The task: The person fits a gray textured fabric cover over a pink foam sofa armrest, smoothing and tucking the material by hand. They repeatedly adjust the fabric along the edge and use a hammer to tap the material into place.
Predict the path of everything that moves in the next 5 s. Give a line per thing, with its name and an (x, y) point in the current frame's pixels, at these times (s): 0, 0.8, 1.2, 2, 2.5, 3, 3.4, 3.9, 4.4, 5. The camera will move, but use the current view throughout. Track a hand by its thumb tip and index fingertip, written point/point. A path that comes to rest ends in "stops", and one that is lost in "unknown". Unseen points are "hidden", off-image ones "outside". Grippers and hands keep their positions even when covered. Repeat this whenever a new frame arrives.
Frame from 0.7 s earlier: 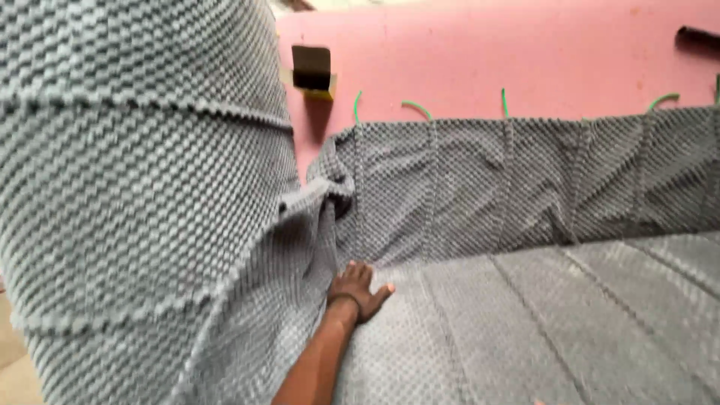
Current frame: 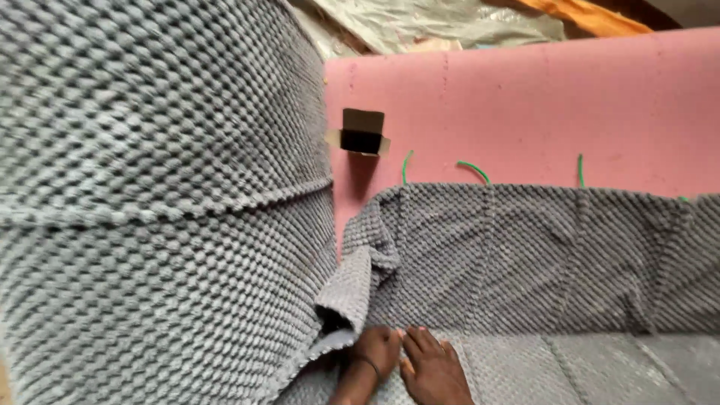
gray textured fabric cover: (540, 321) (519, 338) (534, 341) (552, 350) outside outside outside outside outside outside
left hand: (398, 333)/(389, 335) (350, 329)/(351, 301) (361, 288)/(345, 267) (405, 348)/(398, 333) outside/(456, 385) outside outside outside outside outside
right hand: (403, 363)/(400, 332) (390, 358)/(394, 346) (382, 350)/(384, 340) (424, 383)/(422, 354) outside outside outside outside outside outside

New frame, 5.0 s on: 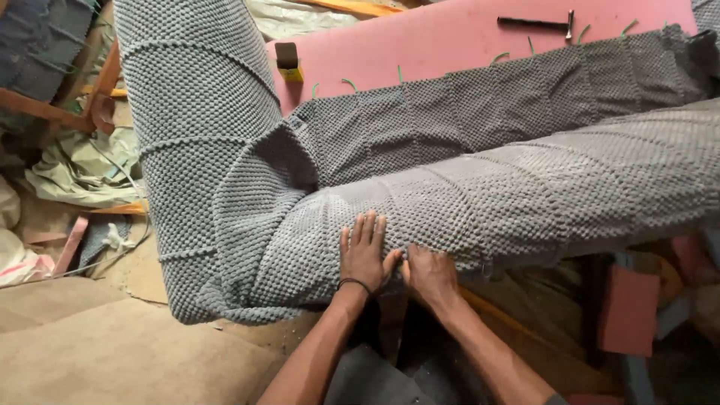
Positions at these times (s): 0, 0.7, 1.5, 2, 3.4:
gray textured fabric cover: (456, 180) (440, 190) (493, 201) (528, 197) (539, 182)
left hand: (399, 254)/(383, 219) (343, 282)/(342, 252) (434, 290)/(399, 247) (432, 273)/(408, 230) (469, 254)/(460, 250)
right hand: (403, 263)/(414, 264) (414, 266)/(417, 257) (451, 285)/(461, 257) (469, 284)/(472, 246) (489, 243)/(497, 229)

